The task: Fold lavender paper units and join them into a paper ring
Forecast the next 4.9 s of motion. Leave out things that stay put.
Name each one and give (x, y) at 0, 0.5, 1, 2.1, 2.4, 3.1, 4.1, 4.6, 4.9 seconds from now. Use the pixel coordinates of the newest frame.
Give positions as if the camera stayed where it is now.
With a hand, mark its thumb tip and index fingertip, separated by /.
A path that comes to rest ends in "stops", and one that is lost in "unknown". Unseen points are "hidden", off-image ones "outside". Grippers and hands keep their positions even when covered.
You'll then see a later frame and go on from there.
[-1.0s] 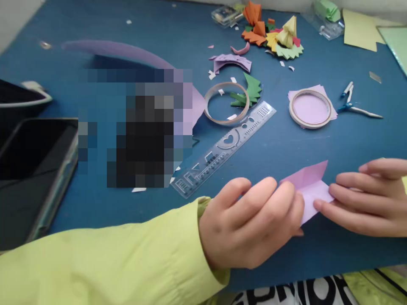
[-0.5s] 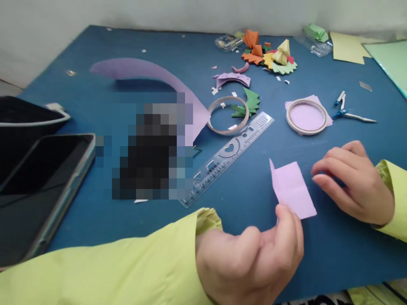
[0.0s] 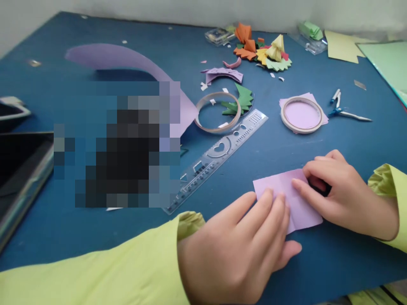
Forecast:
small lavender paper square: (287, 203) (283, 206) (279, 210) (283, 202) (283, 202) (283, 202) stops
left hand: (295, 243)/(289, 214) (296, 246)/(285, 203) (279, 234)/(278, 206) (284, 224)/(288, 202) (282, 222)/(287, 202) (281, 224)/(286, 201) (277, 220)/(283, 207) (281, 218)/(285, 205) (272, 200)/(249, 201)
right hand: (296, 180)/(313, 193) (310, 206)/(284, 184) (297, 216)/(282, 185) (301, 198)/(278, 176) (300, 195)/(279, 178) (299, 197)/(279, 179) (298, 197)/(279, 179) (301, 221)/(292, 195) (303, 210)/(300, 202)

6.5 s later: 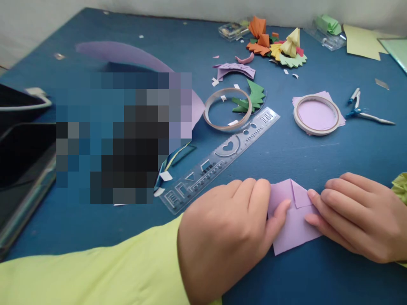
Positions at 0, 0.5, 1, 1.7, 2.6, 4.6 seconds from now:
small lavender paper square: (296, 213) (295, 215) (295, 215) (295, 215) (296, 216) (295, 201)
left hand: (283, 199)/(261, 214) (277, 200)/(270, 206) (277, 236)/(294, 202) (295, 232)/(296, 201) (307, 233)/(300, 194) unknown
right hand: (313, 218)/(318, 218) (312, 219)/(317, 218) (312, 209)/(317, 210) (315, 209)/(316, 208) (319, 227)/(299, 214) (310, 214)/(301, 207)

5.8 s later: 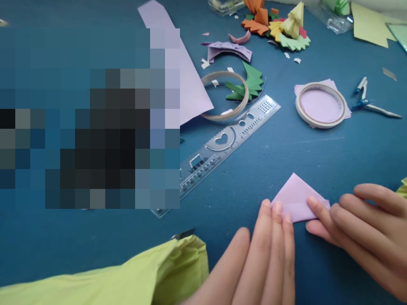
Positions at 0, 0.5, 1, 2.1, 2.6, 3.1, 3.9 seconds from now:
right hand: (332, 250)/(311, 227) (329, 246)/(313, 221) (327, 249)/(313, 220) (341, 237)/(312, 213) (327, 258)/(298, 228) (316, 236)/(319, 223) (313, 224)/(309, 207)

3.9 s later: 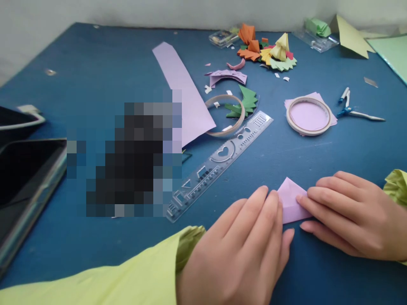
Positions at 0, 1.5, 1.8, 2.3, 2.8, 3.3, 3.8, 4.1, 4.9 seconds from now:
left hand: (283, 228)/(283, 207) (280, 224)/(277, 210) (282, 214)/(275, 211) (283, 229)/(285, 203) (283, 222)/(289, 203) (281, 219)/(293, 216) (281, 211)/(280, 194) (284, 213)/(282, 210) (302, 265)/(299, 232)
right hand: (305, 223)/(303, 207) (342, 240)/(314, 227) (337, 240)/(316, 231) (340, 243)/(318, 235) (337, 241)/(321, 235) (338, 238)/(318, 230) (314, 217)/(317, 212) (313, 212)/(322, 217) (314, 213)/(323, 217)

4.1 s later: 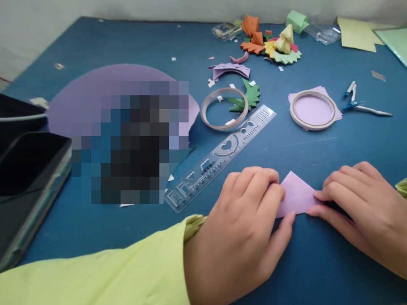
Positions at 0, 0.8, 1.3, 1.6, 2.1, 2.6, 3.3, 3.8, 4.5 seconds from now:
left hand: (286, 206)/(284, 204) (304, 257)/(301, 226) (305, 263)/(304, 224) (310, 277)/(306, 228) (309, 266)/(307, 223) (307, 261)/(305, 224) unknown
right hand: (315, 206)/(324, 211) (317, 207)/(325, 211) (328, 221)/(315, 211) (342, 231)/(318, 208) (344, 233)/(317, 210) (346, 237)/(316, 211) (324, 229)/(317, 210) (314, 249)/(292, 224) (326, 239)/(308, 221)

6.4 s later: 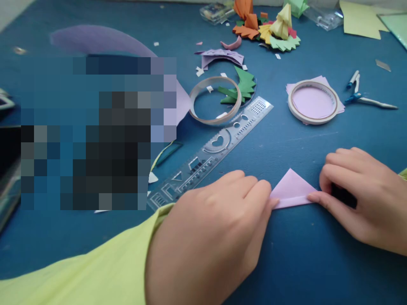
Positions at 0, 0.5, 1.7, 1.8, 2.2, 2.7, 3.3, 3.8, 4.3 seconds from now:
left hand: (265, 196)/(256, 225) (277, 238)/(276, 219) (285, 203)/(267, 225) (286, 204)/(266, 225) (286, 199)/(266, 222) (281, 197)/(256, 219) (277, 194)/(256, 219) (289, 240)/(292, 211) (286, 268)/(296, 224)
right hand: (314, 193)/(327, 199) (336, 226)/(313, 222) (316, 210)/(320, 211) (315, 209)/(310, 206) (314, 209)/(308, 207) (315, 230)/(306, 213) (311, 237)/(287, 216) (315, 212)/(315, 212) (312, 202)/(309, 203)

